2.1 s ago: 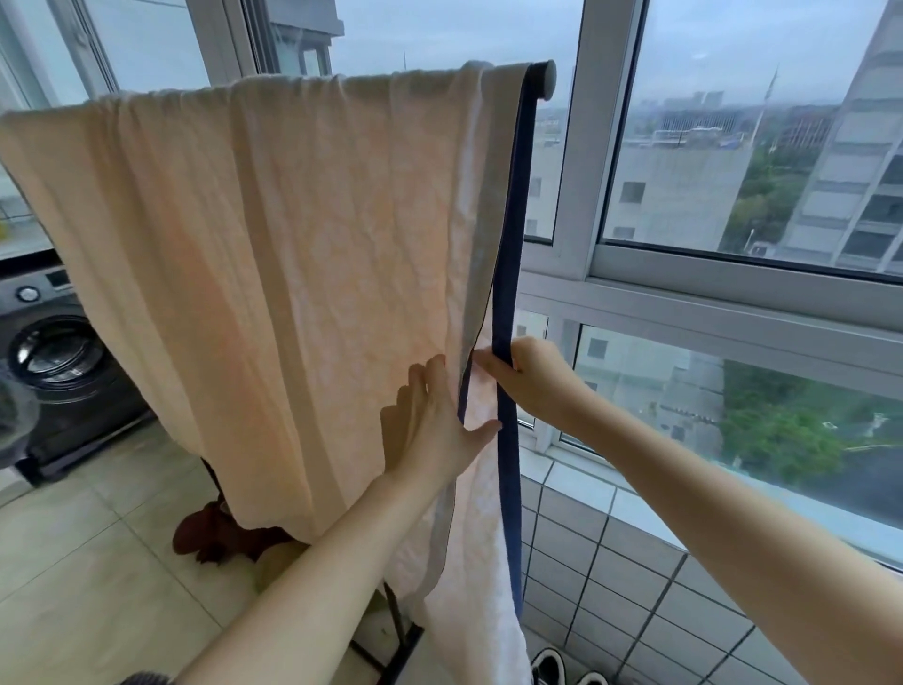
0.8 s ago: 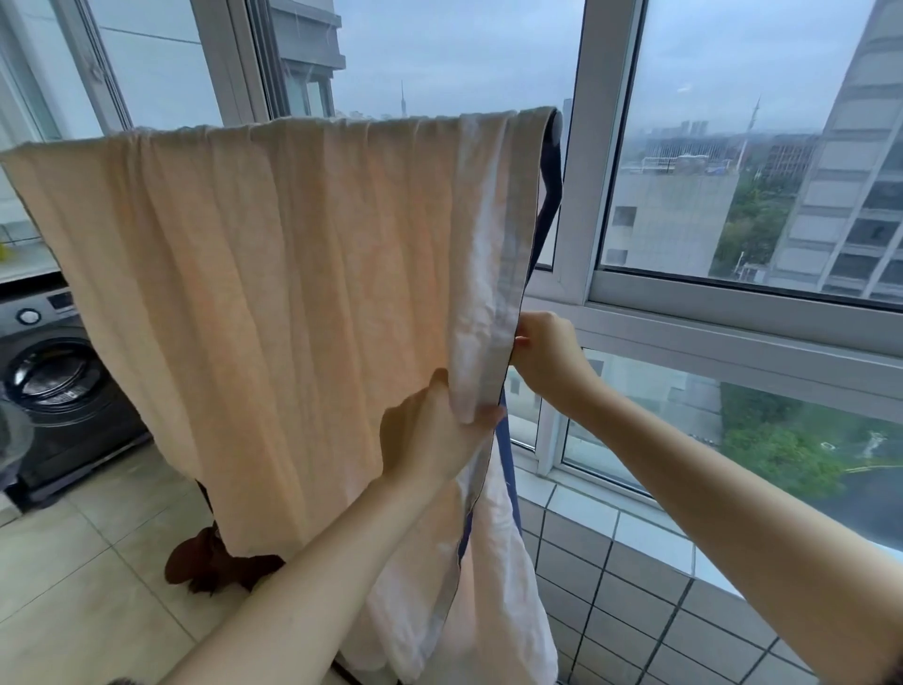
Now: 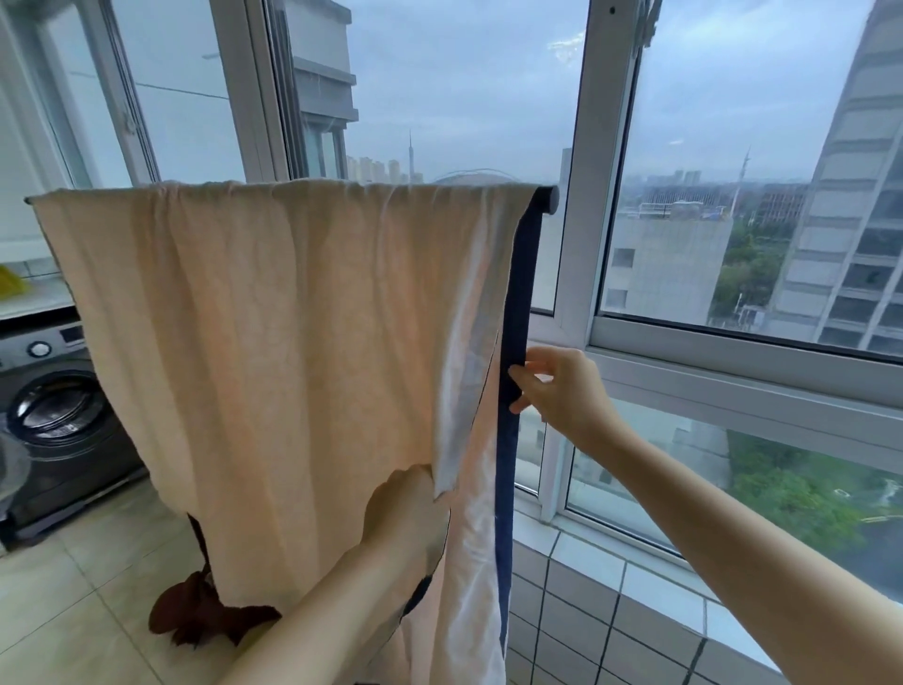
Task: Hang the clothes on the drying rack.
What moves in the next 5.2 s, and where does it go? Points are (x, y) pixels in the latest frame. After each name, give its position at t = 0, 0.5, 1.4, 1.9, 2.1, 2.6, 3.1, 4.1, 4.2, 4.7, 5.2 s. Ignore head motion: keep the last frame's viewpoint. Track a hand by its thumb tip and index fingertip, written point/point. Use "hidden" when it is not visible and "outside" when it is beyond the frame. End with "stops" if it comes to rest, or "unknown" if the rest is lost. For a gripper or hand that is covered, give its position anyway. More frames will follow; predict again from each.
peach sheet with navy trim: (303, 403) (292, 390) (259, 325) (226, 295) (228, 298) (204, 327) (188, 351) (146, 378) (153, 380) (126, 349) (171, 330)
left hand: (447, 486)/(435, 503) (447, 292)/(446, 307) (348, 183)/(356, 184) (281, 181)/(297, 180) (249, 193)/(259, 179) (231, 198)/(237, 194) (228, 249)/(235, 246) (216, 289)/(229, 289) (216, 301)/(230, 299) (146, 218)/(148, 202) (140, 189)/(144, 195)
right hand: (518, 369)/(507, 369) (550, 220)/(554, 215) (479, 175)/(488, 198) (331, 175)/(366, 176) (291, 185)/(317, 168) (297, 192)/(310, 190) (293, 225)/(297, 233) (274, 278)/(269, 284) (294, 295)/(283, 294) (203, 224)/(206, 196) (215, 206)/(214, 188)

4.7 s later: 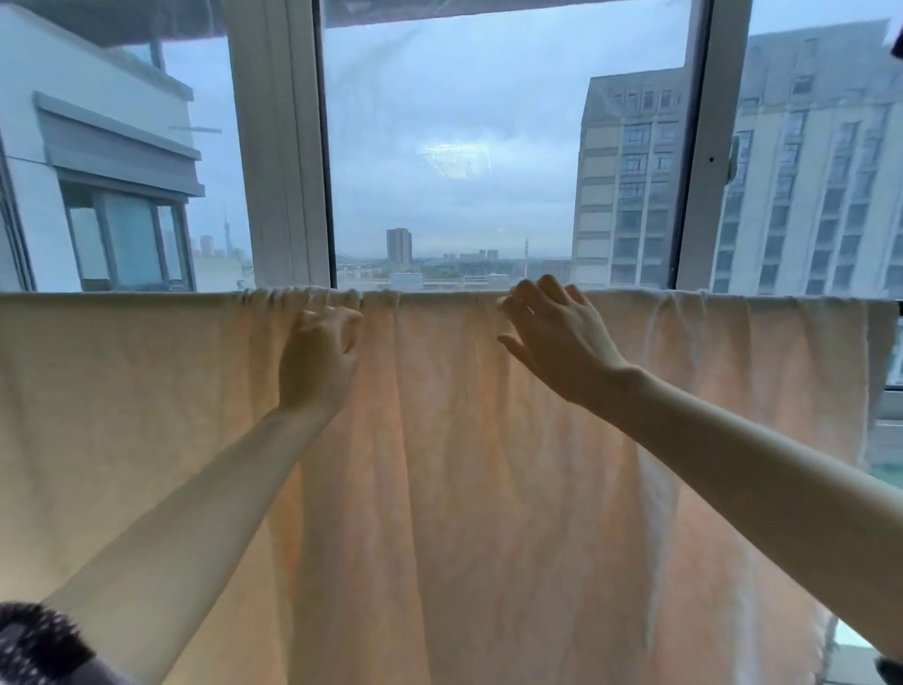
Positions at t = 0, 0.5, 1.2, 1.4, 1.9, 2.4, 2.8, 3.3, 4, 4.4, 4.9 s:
peach sheet with navy trim: (381, 530) (385, 477) (304, 456) (247, 454) (186, 442) (169, 416) (98, 417) (21, 424) outside outside outside
left hand: (359, 336)/(356, 316) (300, 297)/(280, 304) (232, 291)/(230, 299) (205, 290)/(206, 291) (111, 279)/(124, 287) (63, 288)/(86, 295) (16, 291)/(37, 294) outside outside outside outside
right hand: (507, 342)/(514, 310) (447, 317)/(449, 296) (346, 299)/(353, 289) (293, 291)/(311, 288) (240, 267)/(254, 276) (156, 296)/(182, 298) (109, 284)/(117, 298) (36, 273)/(50, 287) (11, 284)/(19, 289) (28, 289)/(37, 298) outside

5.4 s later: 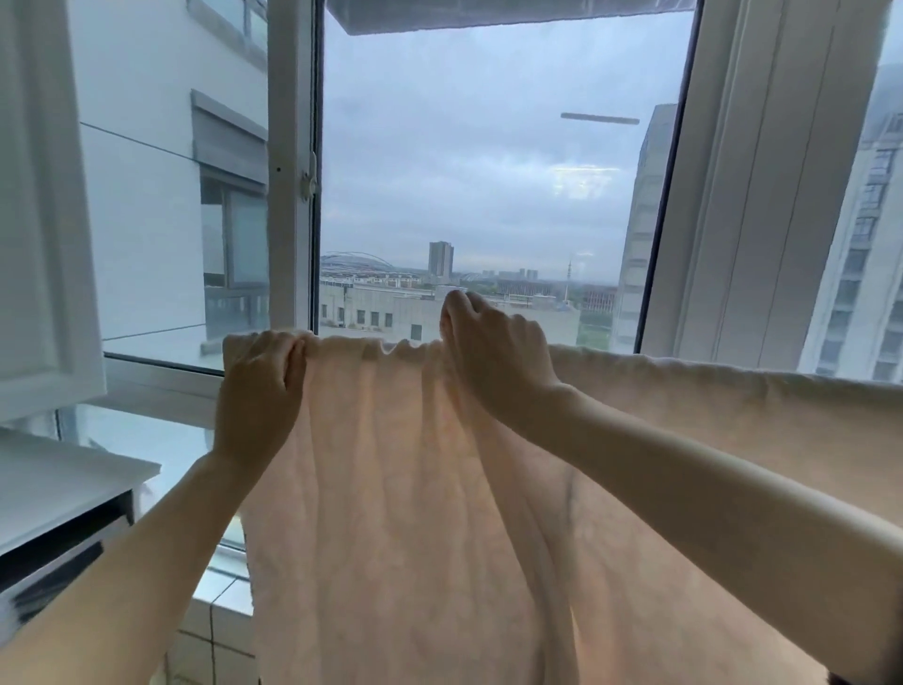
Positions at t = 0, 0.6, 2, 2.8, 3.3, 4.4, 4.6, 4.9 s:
peach sheet with navy trim: (635, 565) outside outside outside outside (522, 584) (469, 571) (384, 564)
left hand: (301, 342)/(307, 341) (436, 474)/(386, 460) (256, 563)/(218, 597) (260, 590)/(229, 613) (413, 475)/(408, 431) (260, 328)/(261, 335) (249, 329)/(226, 370) (161, 303)/(166, 325)
right hand: (458, 321)/(456, 326) (543, 538)/(577, 505) (447, 645)/(454, 683) outside (597, 542)/(621, 525) (404, 347)/(422, 339) (365, 342)/(385, 348) (333, 310)/(347, 320)

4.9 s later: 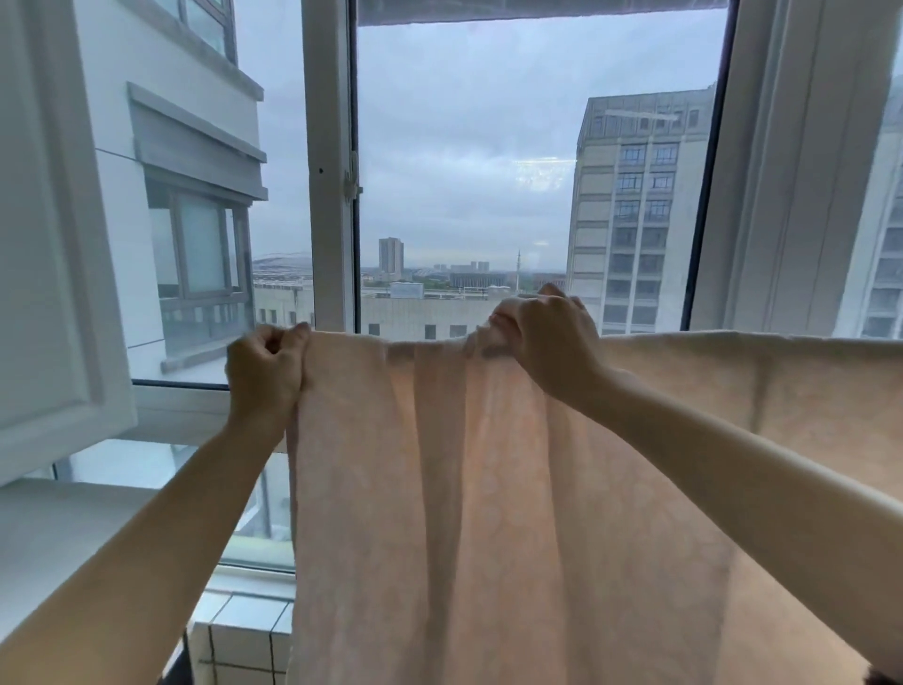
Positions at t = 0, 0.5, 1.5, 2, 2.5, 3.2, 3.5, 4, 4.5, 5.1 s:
peach sheet with navy trim: (656, 551) (572, 539) (666, 520) (837, 486) outside outside (900, 517) (886, 501) outside outside
left hand: (305, 319)/(305, 342) (323, 392)/(321, 397) (465, 349)/(465, 343) (580, 325)/(576, 363) (702, 299)/(676, 343) (661, 314)/(627, 366) (688, 323)/(675, 331) (810, 331)/(794, 333) outside outside
right hand: (496, 313)/(500, 323) (394, 280)/(396, 293) (549, 337)/(576, 358) (716, 329)/(709, 345) (769, 264)/(763, 289) outside outside outside outside outside

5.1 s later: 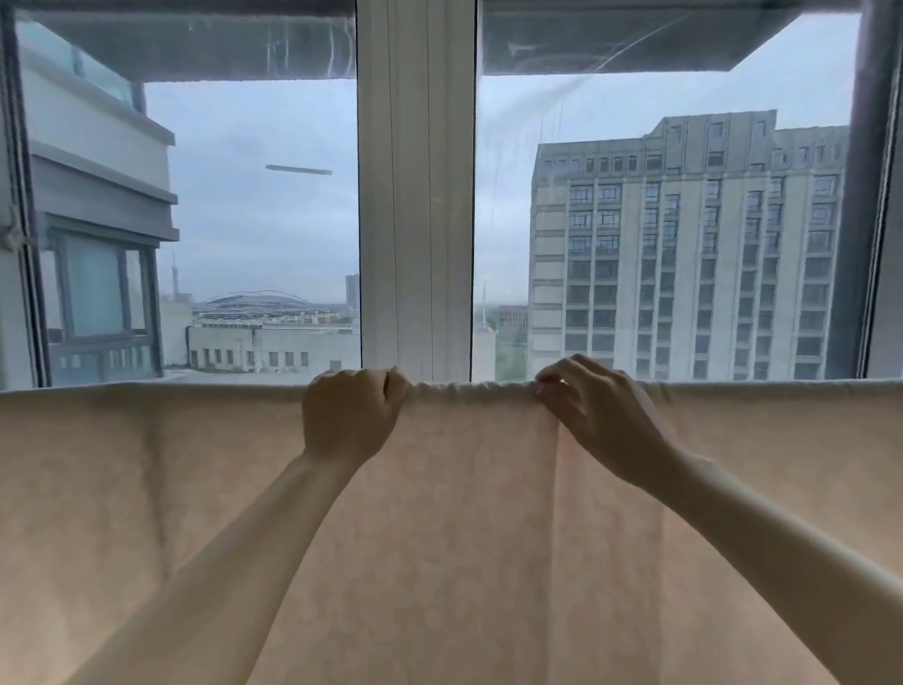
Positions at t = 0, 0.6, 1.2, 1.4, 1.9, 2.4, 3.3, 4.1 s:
peach sheet with navy trim: (459, 558) (460, 544) (482, 532) (510, 538) (675, 563) (777, 568) (720, 548) (738, 505)
left hand: (392, 368)/(376, 416) (388, 369)/(366, 420) (577, 368)/(547, 396) (564, 363)/(533, 406) (651, 366)/(638, 411) (720, 360)/(725, 405) (712, 354)/(706, 397) (815, 341)/(795, 360)
right hand: (538, 388)/(539, 383) (553, 354)/(570, 365) (617, 356)/(655, 399) (665, 355)/(706, 399) (760, 364)/(797, 406) (893, 390)/(853, 386) (850, 381)/(856, 397) (880, 357)/(874, 367)

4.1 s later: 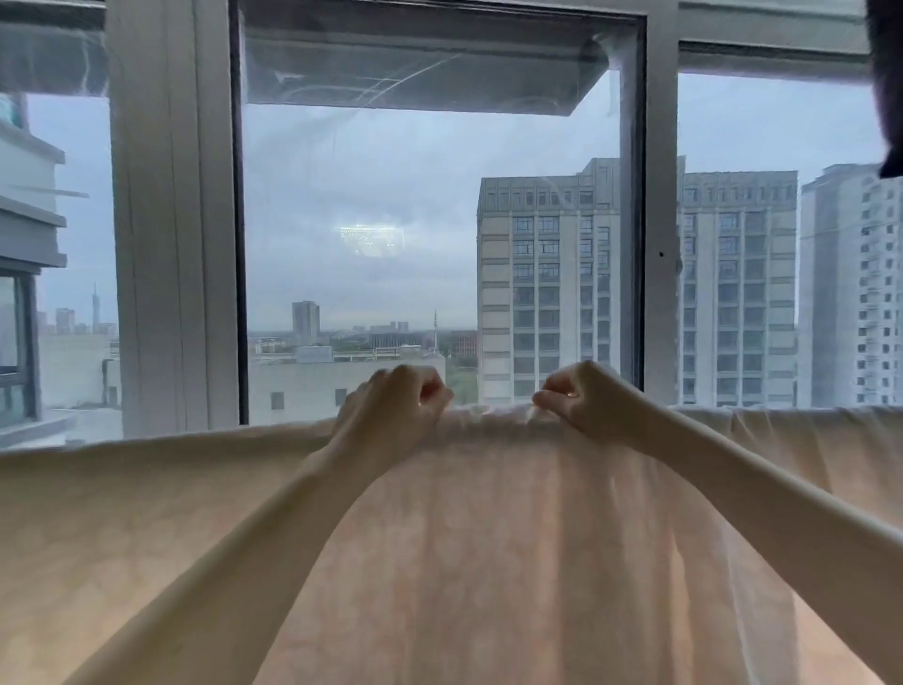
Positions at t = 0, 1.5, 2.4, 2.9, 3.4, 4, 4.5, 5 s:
peach sheet with navy trim: (353, 572) (616, 580) (613, 563) (675, 532) (801, 532) (842, 564) (857, 565) (873, 558)
left hand: (451, 380)/(440, 401) (595, 384)/(555, 427) (589, 385)/(571, 430) (762, 396)/(718, 427) (794, 385)/(783, 434) (782, 376)/(764, 429) (783, 378)/(767, 428) (801, 379)/(776, 431)
right hand: (534, 394)/(536, 403) (719, 320)/(716, 348) (733, 370)/(719, 376) (803, 389)/(814, 408) (873, 389)/(853, 400) outside (898, 401)/(869, 401) outside

